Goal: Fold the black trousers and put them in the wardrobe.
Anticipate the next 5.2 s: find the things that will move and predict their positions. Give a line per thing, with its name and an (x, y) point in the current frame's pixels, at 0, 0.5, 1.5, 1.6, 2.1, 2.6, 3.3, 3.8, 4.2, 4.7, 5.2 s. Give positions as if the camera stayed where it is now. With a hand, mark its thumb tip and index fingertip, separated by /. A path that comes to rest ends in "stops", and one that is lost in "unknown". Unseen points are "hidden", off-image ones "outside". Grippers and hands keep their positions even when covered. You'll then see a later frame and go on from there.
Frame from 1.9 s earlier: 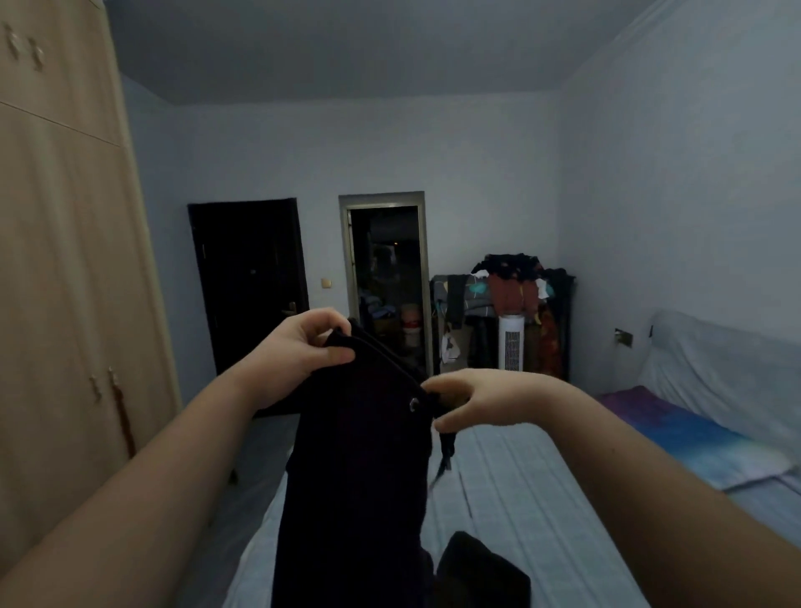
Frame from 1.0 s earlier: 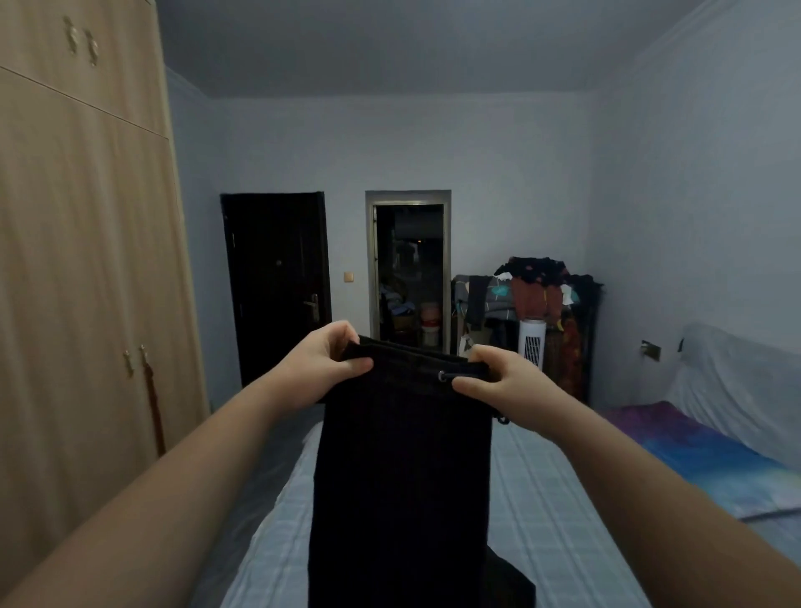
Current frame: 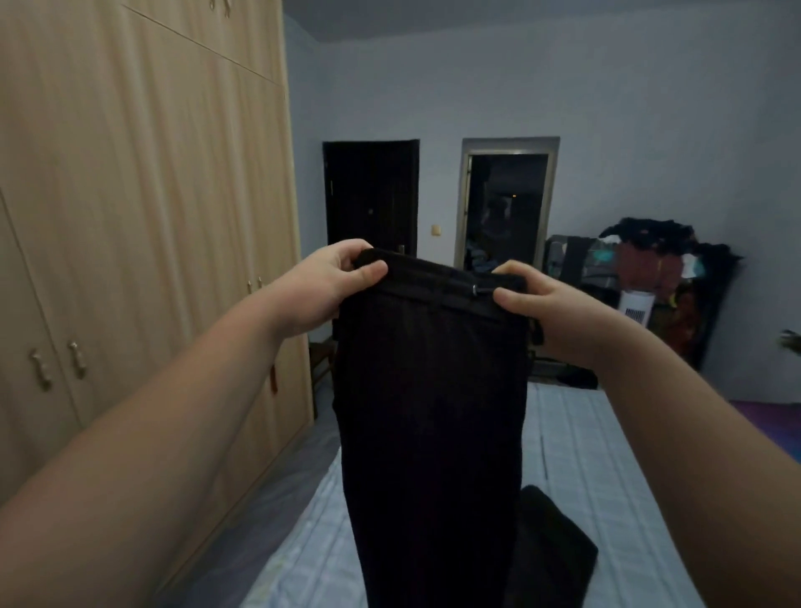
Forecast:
black trousers with small white logo: (432, 432) (314, 439) (354, 306) (344, 332) outside outside outside outside outside outside (356, 581)
left hand: (390, 266)/(390, 272) (256, 271)/(280, 275) (313, 239)/(317, 225) (301, 283)/(304, 267) outside outside outside outside outside outside (350, 548)/(345, 544)
right hand: (488, 297)/(482, 288) (364, 288)/(361, 293) (382, 246)/(377, 231) (373, 292)/(368, 272) outside outside outside outside outside outside (394, 553)/(394, 555)

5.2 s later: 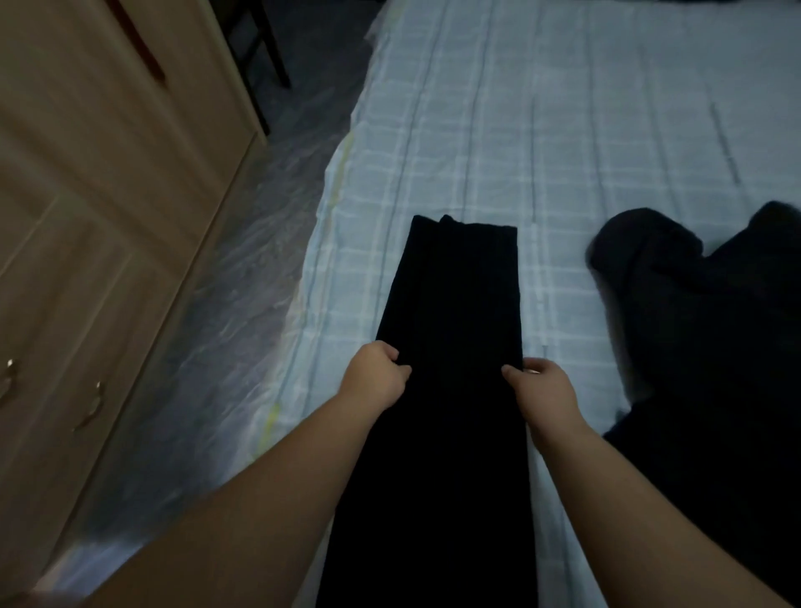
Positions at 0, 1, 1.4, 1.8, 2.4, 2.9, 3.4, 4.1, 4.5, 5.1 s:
black trousers with small white logo: (444, 432) (448, 328) (438, 342) (438, 342) (443, 335) (442, 368) outside outside outside outside
left hand: (409, 365)/(395, 356) (416, 214)/(427, 189) (415, 238)/(423, 219) (425, 234)/(417, 218) (425, 203)/(421, 190) (411, 203)/(421, 185) outside/(343, 586) outside outside outside
right hand: (504, 366)/(504, 369) (506, 235)/(499, 211) (491, 250)/(490, 226) (483, 240)/(492, 227) (497, 208)/(495, 192) (522, 225)/(509, 204) outside outside outside outside

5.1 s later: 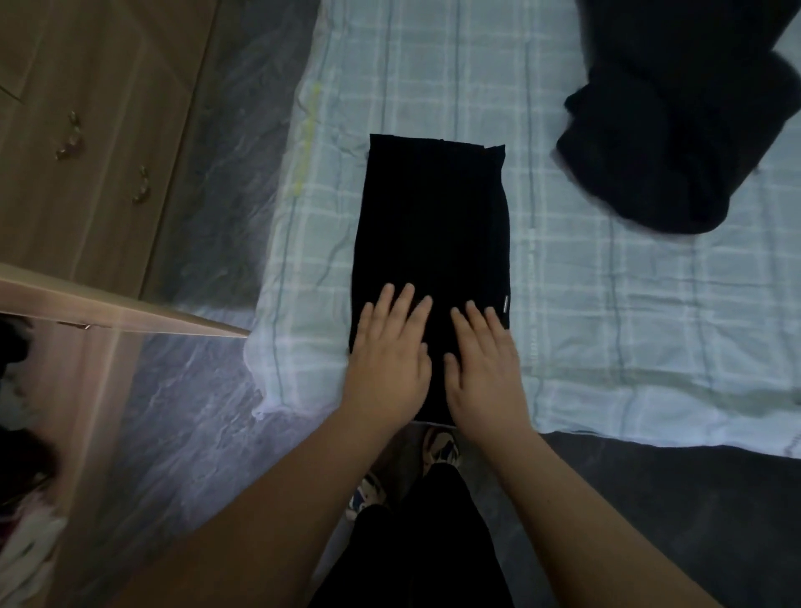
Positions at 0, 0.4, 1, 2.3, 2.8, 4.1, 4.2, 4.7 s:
black trousers with small white logo: (432, 270) (432, 270) (432, 270) (436, 268) (432, 344) (433, 350) stops
left hand: (419, 343)/(422, 297) (425, 329)/(415, 291) (434, 228)/(424, 196) (392, 149)/(393, 133) (342, 391)/(360, 377) (404, 319)/(397, 279) (370, 326)/(349, 295) (390, 342)/(365, 336)
right hand: (452, 354)/(458, 314) (448, 339)/(458, 312) (450, 237)/(461, 210) (510, 180)/(510, 170) (502, 407)/(487, 388) (462, 333)/(467, 296) (493, 345)/(511, 311) (485, 355)/(491, 341)

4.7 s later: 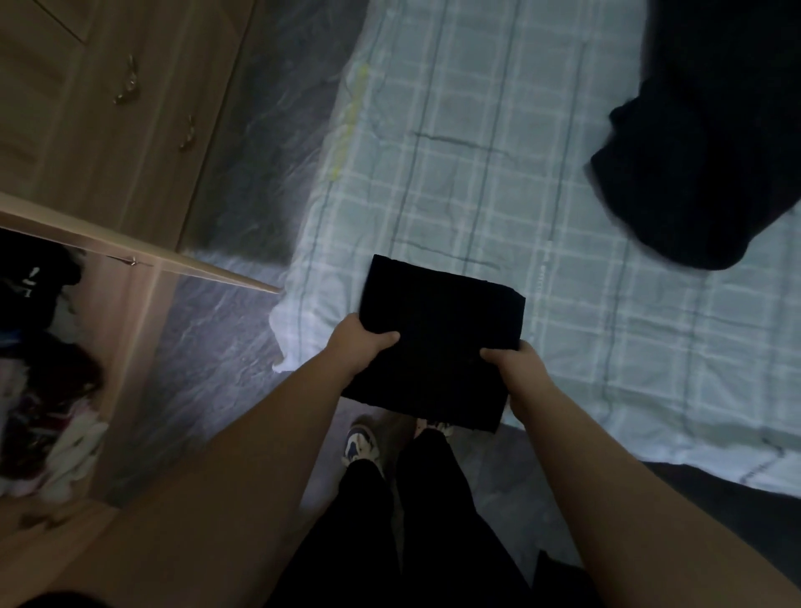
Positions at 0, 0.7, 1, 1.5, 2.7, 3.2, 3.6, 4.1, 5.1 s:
black trousers with small white logo: (436, 343) (163, 290) hidden hidden hidden hidden hidden hidden hidden
left hand: (399, 332)/(378, 321) (39, 303)/outside unknown
right hand: (481, 355)/(490, 343) (317, 231)/(298, 161) unknown

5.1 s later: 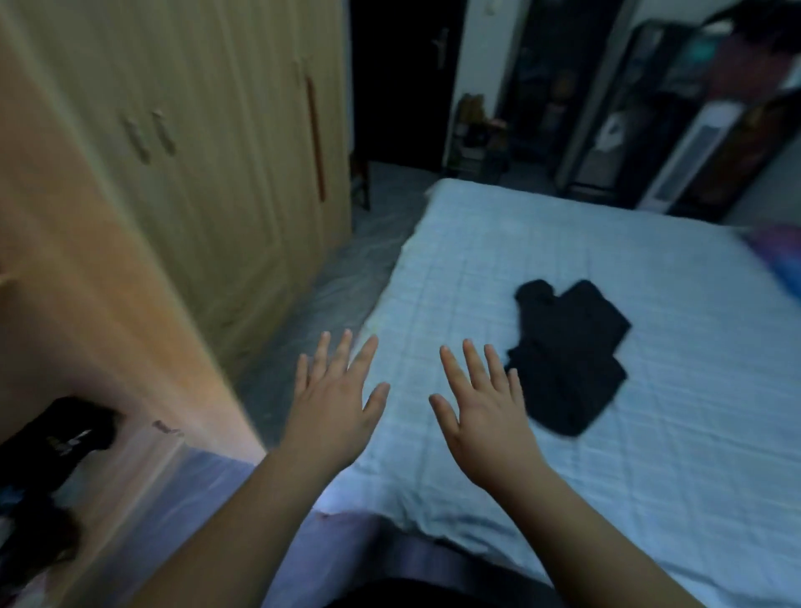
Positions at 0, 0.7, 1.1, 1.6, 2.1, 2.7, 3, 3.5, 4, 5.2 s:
dark trousers with R patch: (569, 355) (569, 355) (569, 355) (569, 355) (572, 351) (593, 307) (648, 318) (763, 337) outside (715, 161)
left hand: (386, 382)/(373, 330) (596, 359)/(583, 323) (563, 328)/(549, 311) (517, 369)/(502, 353) (533, 365)/(533, 363) (621, 282)/(616, 286) (661, 312)/(688, 303) (722, 287)/(699, 275) outside (778, 43)/(788, 37)
right hand: (438, 394)/(446, 347) (669, 399)/(667, 368) (604, 345)/(605, 330) (534, 372)/(541, 351) (551, 371)/(558, 351) (618, 295)/(622, 283) (692, 305)/(699, 292) outside outside outside

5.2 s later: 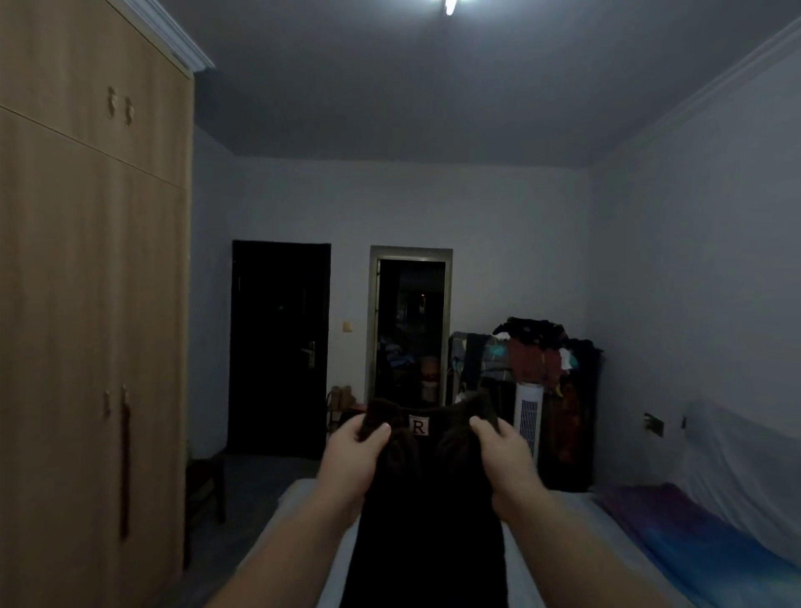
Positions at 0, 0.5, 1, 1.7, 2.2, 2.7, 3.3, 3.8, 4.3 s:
dark trousers with R patch: (428, 514) (427, 497) (415, 598) outside outside outside outside outside outside
left hand: (385, 430)/(394, 422) (442, 514)/(446, 483) (410, 549)/(411, 520) (373, 587)/(387, 566) (377, 542)/(391, 509) (404, 542)/(408, 515) (304, 506)/(313, 482) outside/(2, 200) (228, 460)/(240, 451)
right hand: (472, 420)/(462, 419) (432, 521)/(445, 484) (470, 542)/(445, 527) (466, 574)/(422, 560) (457, 574)/(466, 564) (493, 583)/(494, 551) (478, 500)/(486, 478) (460, 196)/(477, 178) (407, 455)/(415, 452)

